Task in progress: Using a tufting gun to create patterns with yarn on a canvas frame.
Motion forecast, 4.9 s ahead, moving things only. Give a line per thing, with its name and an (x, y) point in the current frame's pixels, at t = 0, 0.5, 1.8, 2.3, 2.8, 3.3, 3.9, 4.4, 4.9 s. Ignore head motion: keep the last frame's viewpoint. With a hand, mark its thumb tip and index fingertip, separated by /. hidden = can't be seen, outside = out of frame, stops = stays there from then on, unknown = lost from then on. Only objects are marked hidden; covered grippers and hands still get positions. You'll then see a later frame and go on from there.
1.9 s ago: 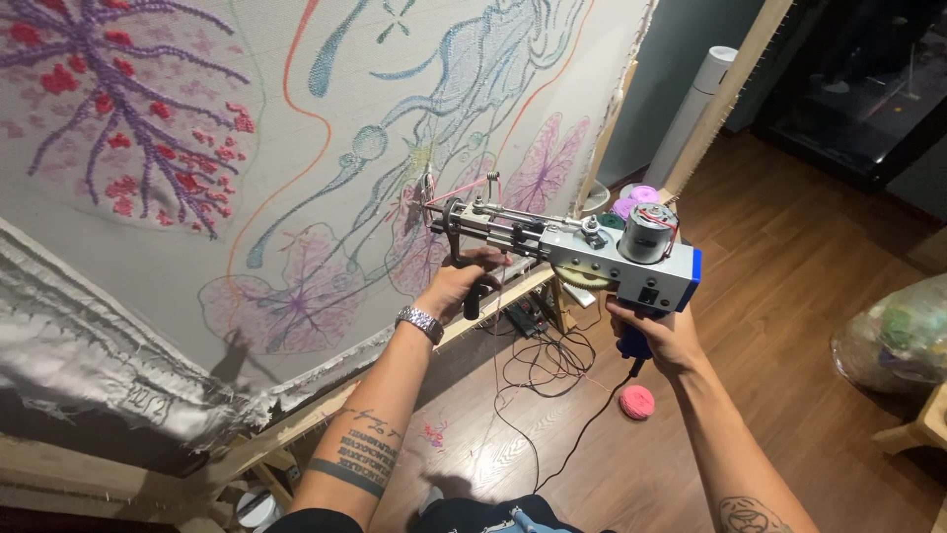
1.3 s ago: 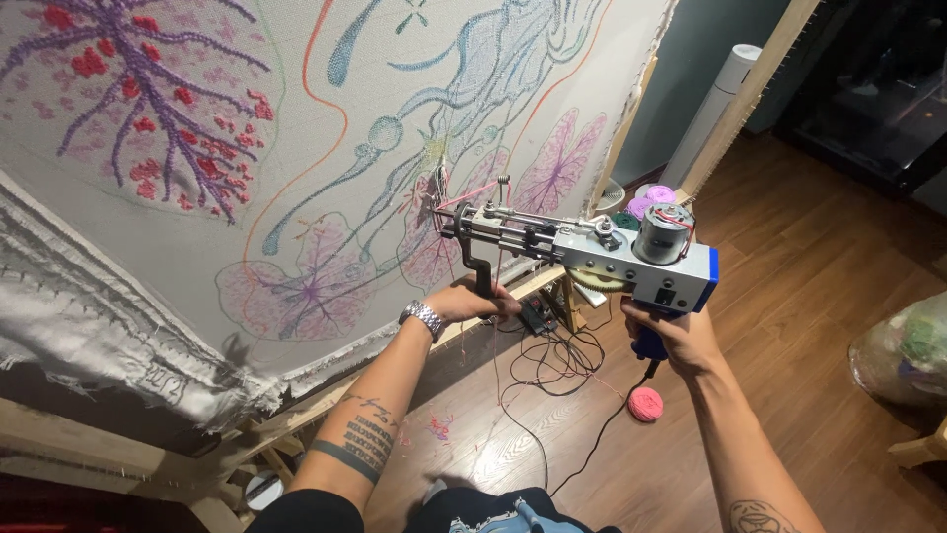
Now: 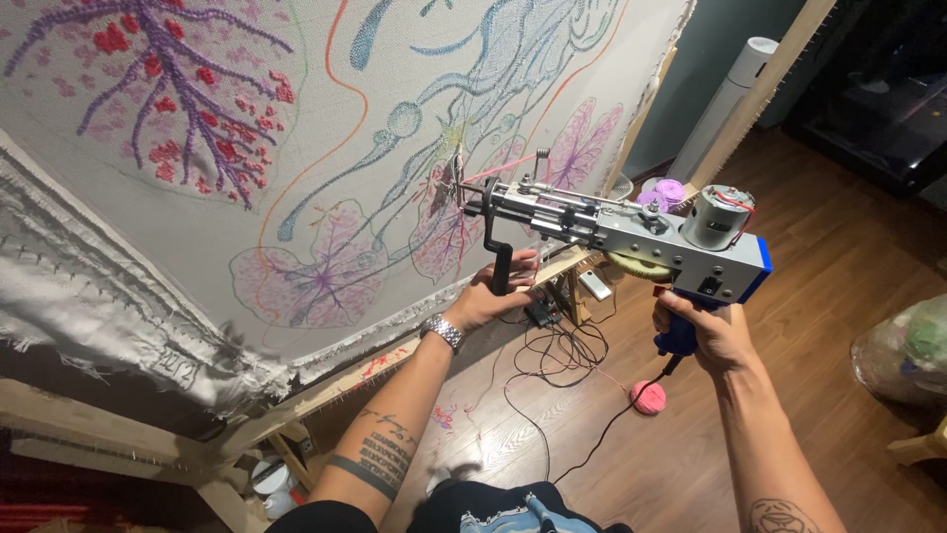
silver and blue tufting gun: (639, 241) (633, 245) (629, 244) (626, 244) (622, 247) (612, 250) (505, 224) (465, 244) (399, 234)
pink yarn strand: (530, 281) (519, 304) (516, 294) (510, 298) (507, 296) (494, 312) (431, 305) (358, 302) (319, 289)
left hand: (533, 299)/(532, 249) (531, 308)/(527, 300) (525, 290)/(529, 274) (528, 289)/(521, 297) (533, 296)/(511, 313) (519, 300)/(504, 312) (430, 267)/(427, 251) (357, 260)/(380, 258) (323, 246)/(338, 254)
right hand: (662, 297)/(672, 307) (656, 302)/(666, 312) (648, 301)/(662, 313) (648, 300)/(662, 310) (644, 302)/(661, 310) (639, 306)/(654, 314) (565, 250)/(575, 273) (517, 310)/(515, 289) (424, 326)/(416, 298)

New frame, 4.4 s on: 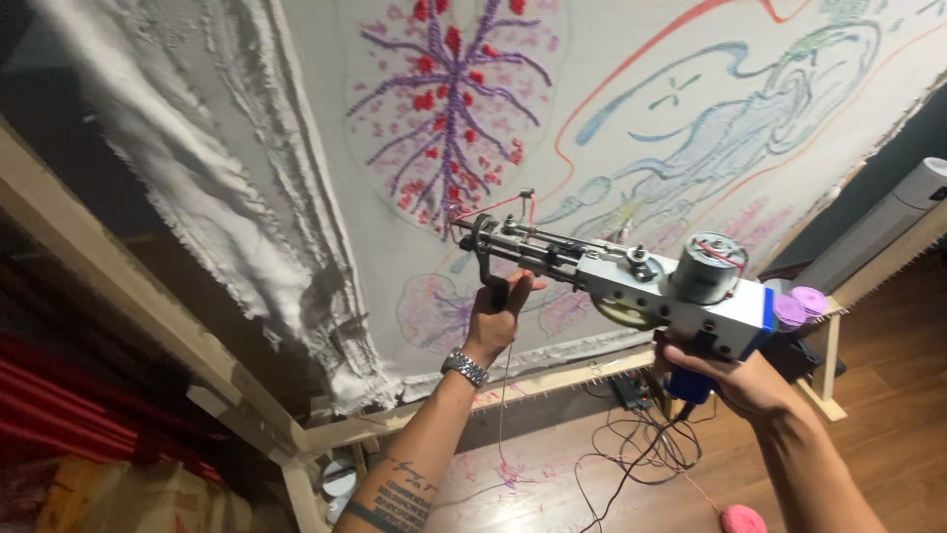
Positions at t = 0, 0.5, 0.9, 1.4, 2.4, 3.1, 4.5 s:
silver and blue tufting gun: (629, 286) (582, 266) (577, 252) (568, 242) (519, 236) (525, 217) (579, 248)
pink yarn strand: (516, 318) (484, 300) (476, 278) (470, 272) (469, 262) (465, 249) (482, 282)
left hand: (529, 281)/(539, 283) (498, 263)/(505, 273) (483, 249)/(496, 235) (479, 232)/(489, 238) (482, 217)/(484, 207) (480, 204)/(478, 210) (506, 239)/(514, 248)
right hand: (672, 357)/(668, 337) (603, 353)/(594, 326) (588, 341)/(587, 316) (567, 329)/(566, 305) (515, 293)/(519, 308) (496, 295)/(498, 277) (571, 344)/(569, 306)

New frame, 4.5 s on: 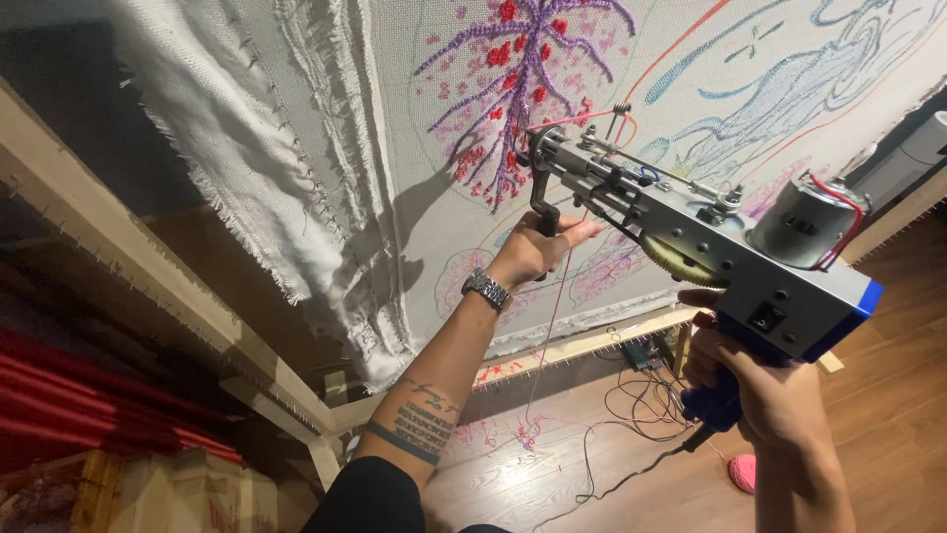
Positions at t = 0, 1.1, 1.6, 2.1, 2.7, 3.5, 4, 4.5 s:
silver and blue tufting gun: (688, 237) (613, 212) (599, 198) (638, 208) (690, 229) (657, 221) (633, 214) (599, 212)
pink yarn strand: (564, 274) (541, 256) (525, 237) (538, 248) (563, 265) (555, 265) (546, 256) (530, 242)
left hand: (594, 229)/(594, 237) (557, 213)/(551, 212) (543, 195)/(545, 200) (560, 202)/(564, 201) (584, 228)/(590, 235) (573, 232)/(575, 238) (567, 217)/(564, 221) (546, 199)/(545, 196)
right hand: (701, 339)/(688, 299) (623, 303)/(624, 284) (615, 286)/(611, 261) (657, 298)/(651, 256) (716, 329)/(710, 316) (676, 317)/(664, 279) (647, 309)/(649, 266) (608, 294)/(605, 283)

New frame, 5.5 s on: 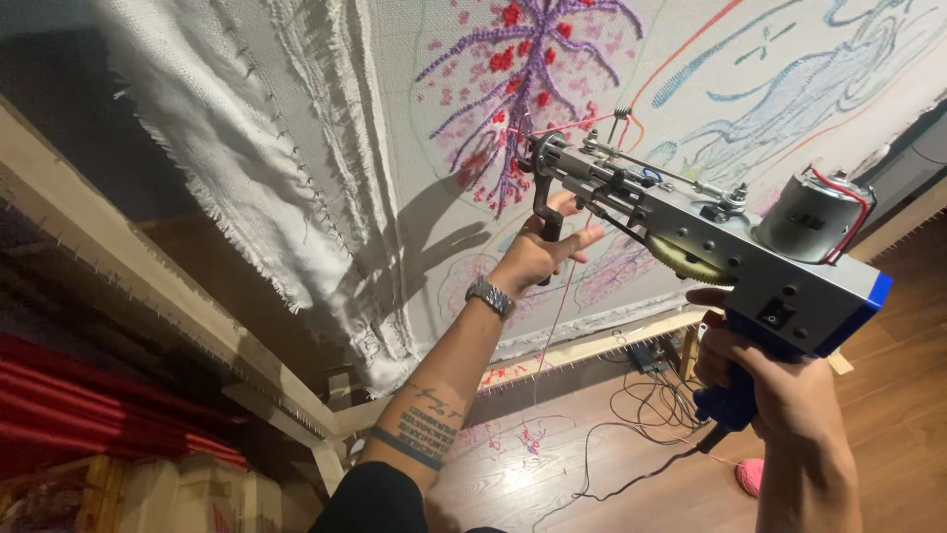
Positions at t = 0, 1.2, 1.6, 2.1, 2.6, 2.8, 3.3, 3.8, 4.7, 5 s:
silver and blue tufting gun: (695, 237) (746, 250) (733, 249) (731, 252) (720, 253) (717, 253) (701, 264) (692, 281) (659, 255) (647, 253)
pink yarn strand: (571, 271) (620, 275) (612, 277) (615, 281) (605, 278) (604, 278) (588, 286) (570, 309) (556, 290) (546, 286)
left hand: (596, 234)/(575, 192) (490, 139)/(492, 133) (504, 152)/(489, 148) (496, 148)/(498, 144) (489, 173)/(490, 171) (495, 196)/(489, 202) (548, 252)/(539, 217) (592, 274)/(600, 278) (573, 245)/(569, 245) (562, 238)/(559, 241)
right hand: (720, 345)/(704, 303) (758, 349)/(752, 314) (743, 348)/(736, 313) (743, 354)/(738, 316) (737, 352)/(738, 312) (732, 355)/(731, 312) (733, 368)/(730, 346) (724, 375)/(723, 354) (682, 353)/(679, 313) (667, 348)/(666, 313)

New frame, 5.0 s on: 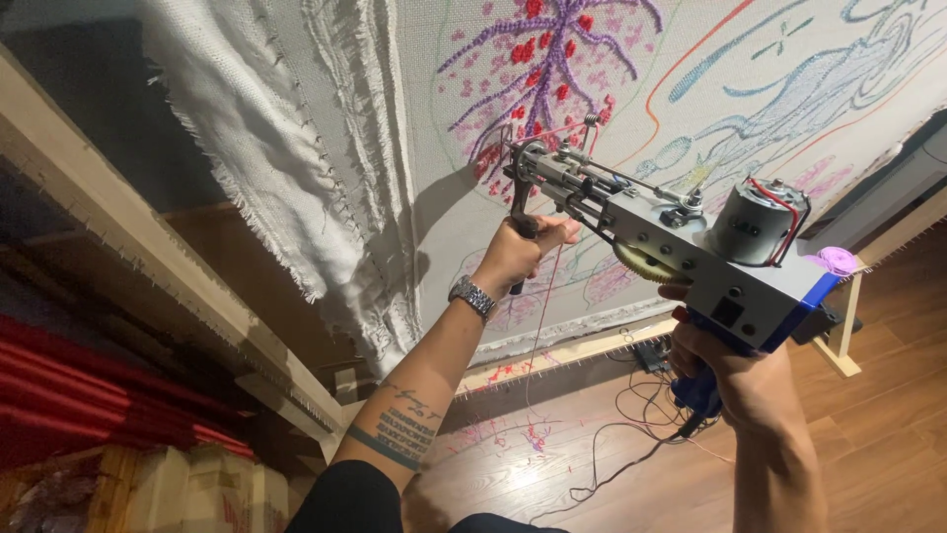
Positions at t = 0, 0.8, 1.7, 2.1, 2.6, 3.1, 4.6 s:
silver and blue tufting gun: (657, 241) (639, 243) (629, 223) (606, 206) (610, 207) (664, 228) (667, 236)
pink yarn strand: (553, 274) (546, 274) (541, 257) (541, 237) (544, 237) (564, 261) (562, 268)
left hand: (571, 226)/(568, 229) (556, 229)/(555, 230) (554, 210)/(551, 210) (551, 184)/(544, 197) (553, 186)/(549, 180) (570, 214)/(570, 219) (580, 236)/(580, 237)
right hand: (675, 335)/(675, 300) (660, 328)/(665, 307) (643, 304)/(646, 300) (622, 298)/(615, 269) (626, 297)/(619, 271) (683, 324)/(672, 283) (689, 333)/(674, 295)

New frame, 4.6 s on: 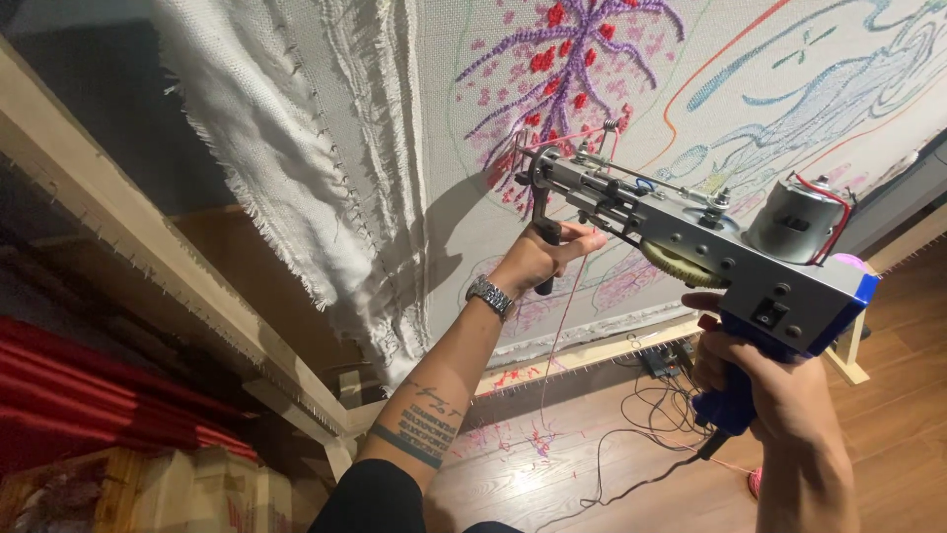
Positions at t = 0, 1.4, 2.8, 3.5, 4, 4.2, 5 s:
silver and blue tufting gun: (688, 243) (649, 216) (736, 259) (731, 255) (726, 254) (708, 248) (657, 221)
pink yarn strand: (579, 274) (569, 256) (613, 285) (599, 284) (592, 285) (588, 280) (571, 259)
left hand: (598, 241)/(597, 242) (583, 204)/(586, 198) (623, 249)/(631, 245) (620, 245)/(624, 255) (614, 263)/(608, 266) (617, 248)/(609, 248) (593, 219)/(585, 220)
right hand: (712, 341)/(695, 302) (668, 313)/(665, 276) (771, 368)/(750, 325) (766, 364)/(744, 322) (752, 360)/(724, 322) (730, 357)/(713, 316) (681, 316)/(670, 287)

